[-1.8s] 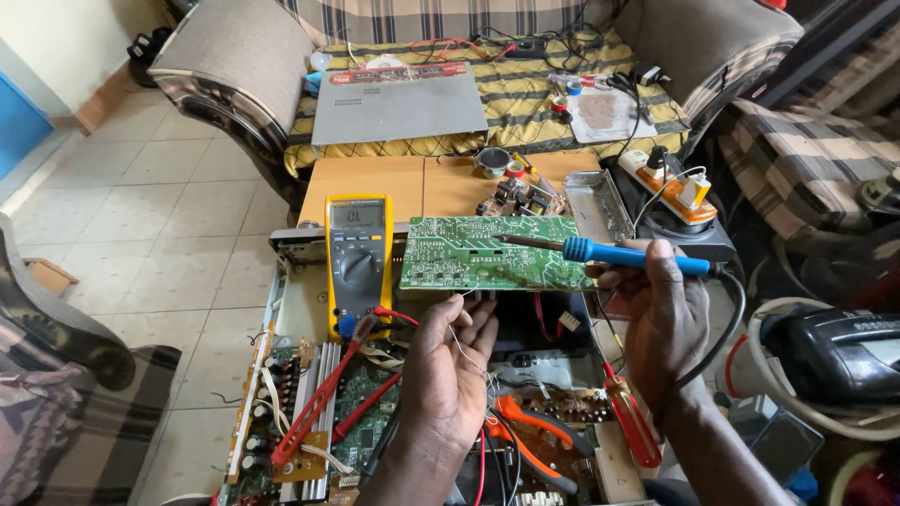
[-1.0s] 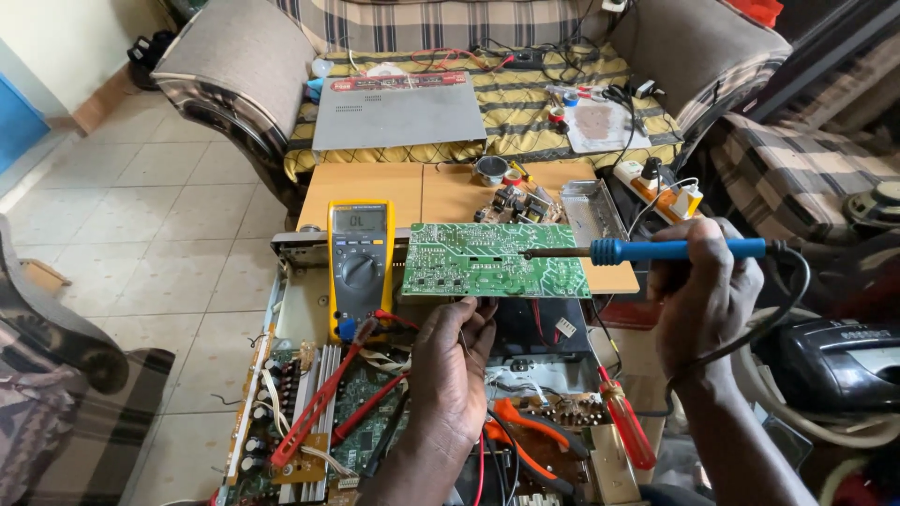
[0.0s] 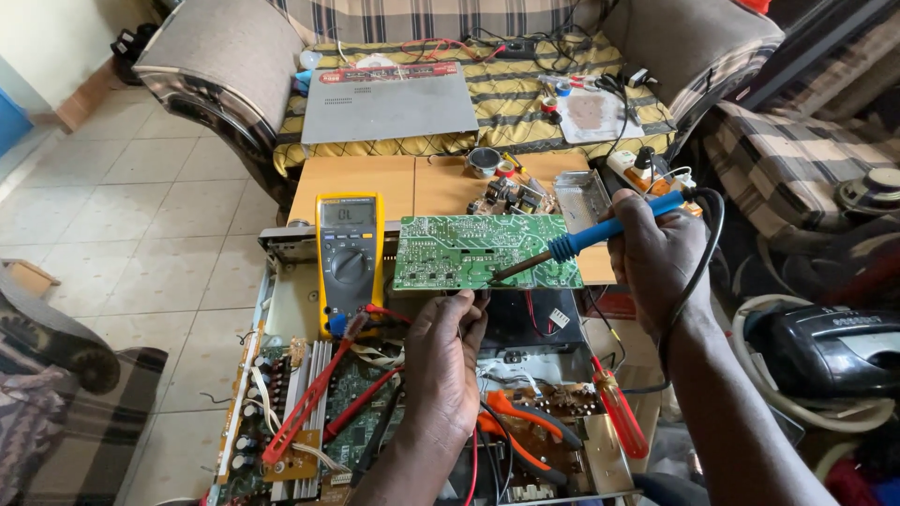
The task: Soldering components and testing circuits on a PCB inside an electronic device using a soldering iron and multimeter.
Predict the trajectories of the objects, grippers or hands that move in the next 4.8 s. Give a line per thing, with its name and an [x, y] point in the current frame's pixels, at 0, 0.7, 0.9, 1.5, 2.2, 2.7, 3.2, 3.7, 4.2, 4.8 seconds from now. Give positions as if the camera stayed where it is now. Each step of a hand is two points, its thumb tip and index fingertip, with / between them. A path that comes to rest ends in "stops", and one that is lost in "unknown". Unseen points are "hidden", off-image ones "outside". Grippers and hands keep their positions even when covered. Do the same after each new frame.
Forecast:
blue-handled soldering iron: [584, 239] [581, 241] [580, 241] [580, 240] [589, 235] [589, 236] [588, 237] [583, 239] [568, 247] [564, 250]
thin solder wire: hidden hidden hidden hidden [459, 334] [456, 334] [453, 338] [451, 351] stops
right hand: [624, 193]/[607, 229] [619, 195]/[603, 232] [620, 194]/[604, 234] [619, 197]/[602, 233] [633, 194]/[616, 225] [635, 194]/[616, 226] [633, 194]/[612, 224] [627, 197]/[604, 228] [609, 201]/[597, 239] [601, 205]/[592, 243]

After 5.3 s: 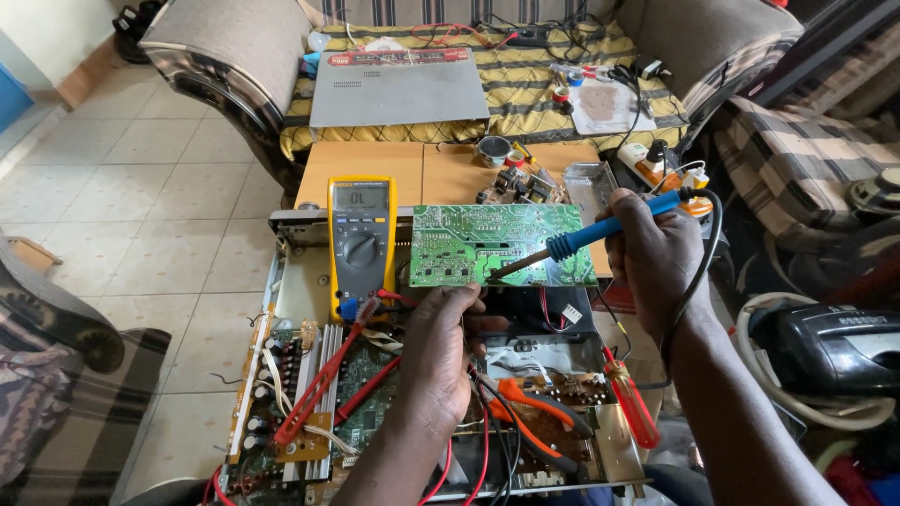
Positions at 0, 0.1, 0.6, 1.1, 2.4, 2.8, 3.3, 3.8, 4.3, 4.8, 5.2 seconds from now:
blue-handled soldering iron: [581, 238] [580, 239] [581, 238] [579, 239] [580, 238] [579, 238] [596, 224] [608, 217] [604, 186] [610, 220] [612, 225]
left hand: [472, 289]/[476, 298] [472, 289]/[476, 298] [469, 289]/[475, 300] [472, 289]/[475, 299] [460, 292]/[462, 307] [461, 291]/[463, 307] [458, 291]/[459, 307] [458, 285]/[461, 301] [459, 285]/[458, 298] [458, 290]/[462, 296] [452, 306]/[466, 329]
right hand: [619, 195]/[607, 228] [619, 195]/[608, 230] [619, 195]/[603, 228] [619, 196]/[614, 231] [620, 194]/[606, 230] [618, 195]/[606, 229] [645, 185]/[623, 222] [659, 179]/[632, 208] [654, 165]/[632, 204] [667, 191]/[633, 213] [665, 197]/[639, 216]

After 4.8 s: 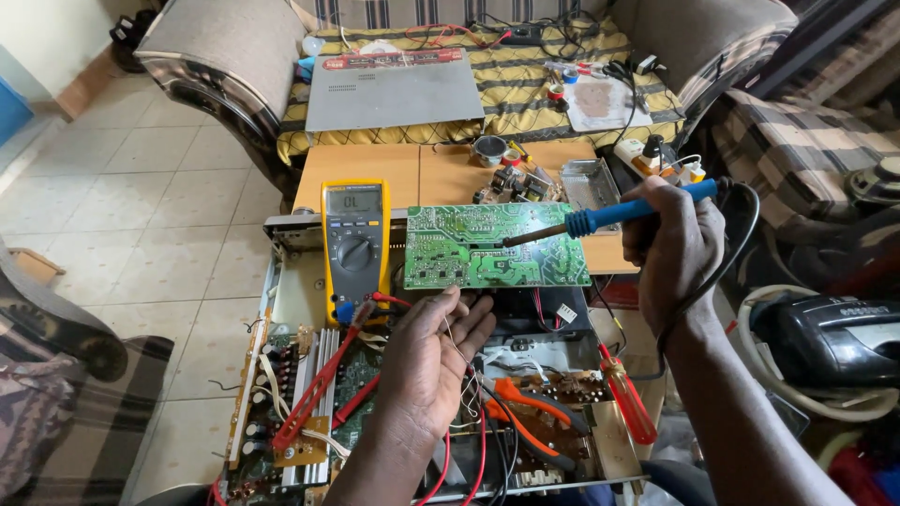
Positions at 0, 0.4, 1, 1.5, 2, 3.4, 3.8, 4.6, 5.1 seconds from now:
blue-handled soldering iron: [600, 218] [602, 223] [584, 225] [583, 200] [575, 235] [570, 234] [590, 229] stops
thin solder wire: [457, 347] [455, 348] [462, 367] [463, 368] hidden hidden hidden hidden hidden
left hand: [451, 292]/[456, 298] [444, 308]/[459, 331] [437, 286]/[448, 252] [455, 284]/[453, 271] [458, 284]/[456, 284] [460, 282]/[458, 281] [465, 278]/[466, 277] [478, 286]/[474, 283] [481, 285]/[476, 283]
right hand: [656, 188]/[623, 210] [654, 194]/[629, 213] [627, 191]/[611, 216] [634, 175]/[615, 206] [611, 200]/[601, 209] [603, 202]/[599, 214] [628, 200]/[617, 209] [619, 208]/[611, 218] [620, 207]/[612, 216]

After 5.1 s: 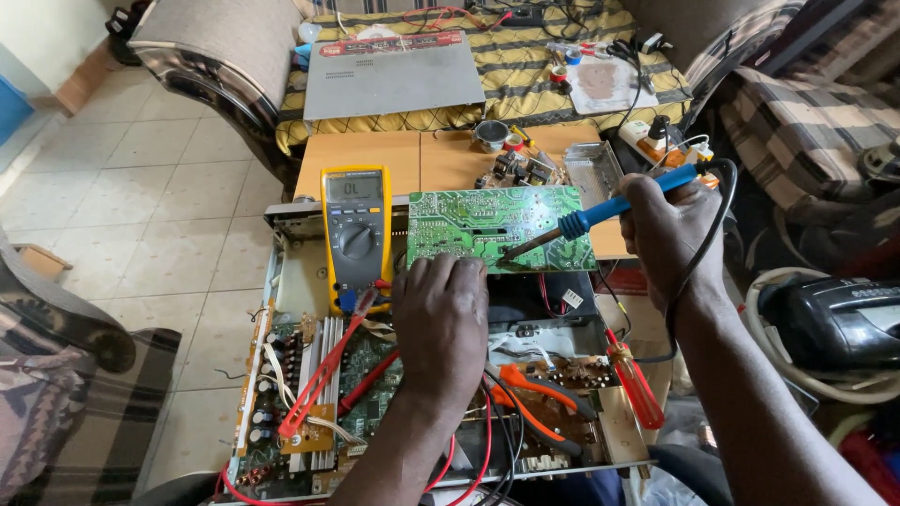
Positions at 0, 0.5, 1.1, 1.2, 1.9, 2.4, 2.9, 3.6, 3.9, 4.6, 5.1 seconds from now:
blue-handled soldering iron: [591, 216] [598, 213] [594, 220] [599, 217] [613, 214] [601, 218] [597, 221] [596, 220] [603, 215] [595, 219] [587, 222]
left hand: [483, 271]/[478, 269] [478, 266]/[477, 267] [476, 275]/[471, 283] [474, 276]/[470, 285] [475, 288]/[484, 290] [488, 281]/[485, 289] [490, 287]/[488, 291] [493, 283]/[493, 286] [488, 284]/[490, 283] [471, 287]/[478, 291] [478, 286]/[477, 290]
right hand: [626, 188]/[618, 198] [639, 180]/[631, 198] [635, 188]/[641, 219] [644, 183]/[649, 217] [660, 179]/[661, 205] [646, 180]/[654, 205] [638, 184]/[646, 221] [639, 183]/[646, 217] [651, 180]/[649, 210] [640, 183]/[639, 212] [629, 186]/[631, 210]

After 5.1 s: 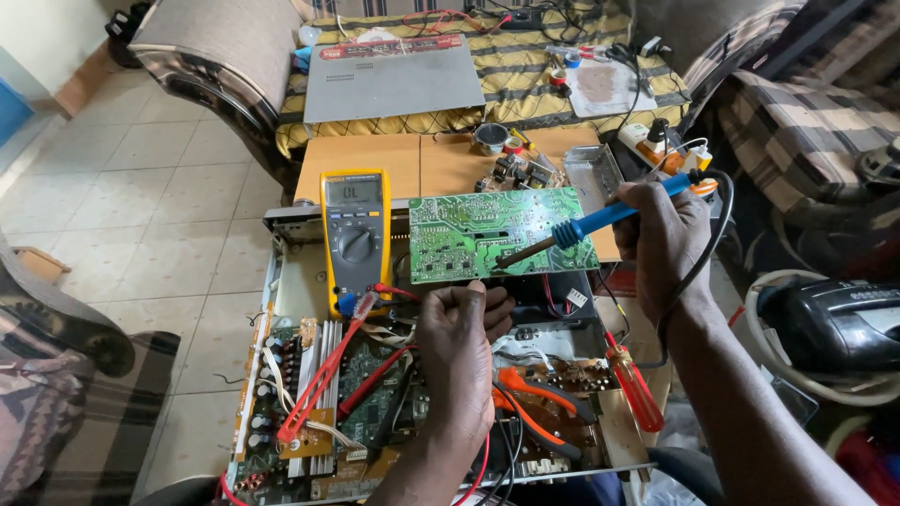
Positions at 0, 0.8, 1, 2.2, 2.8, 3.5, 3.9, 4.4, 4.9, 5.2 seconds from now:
blue-handled soldering iron: [585, 225] [580, 227] [581, 227] [687, 169] [644, 176] [651, 160] [627, 176] [612, 180] [605, 188] [606, 191]
thin solder wire: hidden hidden hidden [482, 291] [493, 282] [476, 308] [473, 322] [467, 335] [471, 335] [474, 328]
left hand: [477, 290]/[476, 293] [480, 287]/[477, 294] [480, 287]/[479, 294] [474, 288]/[477, 299] [490, 285]/[488, 299] [469, 312]/[466, 324] [466, 330]/[471, 338] [464, 340]/[480, 358] [469, 339]/[486, 361] [471, 332]/[477, 345]
right hand: [627, 190]/[629, 214] [619, 193]/[622, 218] [620, 193]/[624, 217] [744, 151]/[719, 158] [704, 167]/[688, 175] [646, 192]/[633, 185] [622, 204]/[629, 204] [615, 208]/[621, 197] [612, 217]/[615, 209] [608, 220]/[614, 210]

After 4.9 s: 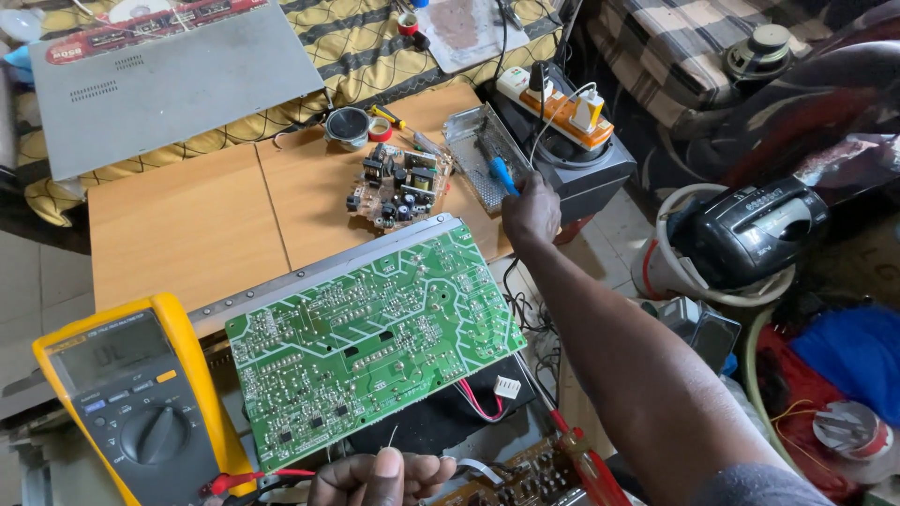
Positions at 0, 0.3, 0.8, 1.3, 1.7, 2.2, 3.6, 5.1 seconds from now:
thin solder wire: [392, 437] [393, 434] [397, 423] [403, 428] [394, 453] outside outside outside
left hand: [391, 449]/[421, 463] [391, 446]/[404, 453] [391, 438]/[389, 452] [400, 444]/[401, 451] [390, 468]/[397, 478] [306, 499]/[333, 480] outside outside
right hand: [517, 203]/[516, 190] [513, 207]/[516, 192] [518, 197]/[526, 174] [494, 232]/[495, 208] [512, 276]/[504, 242] outside outside outside

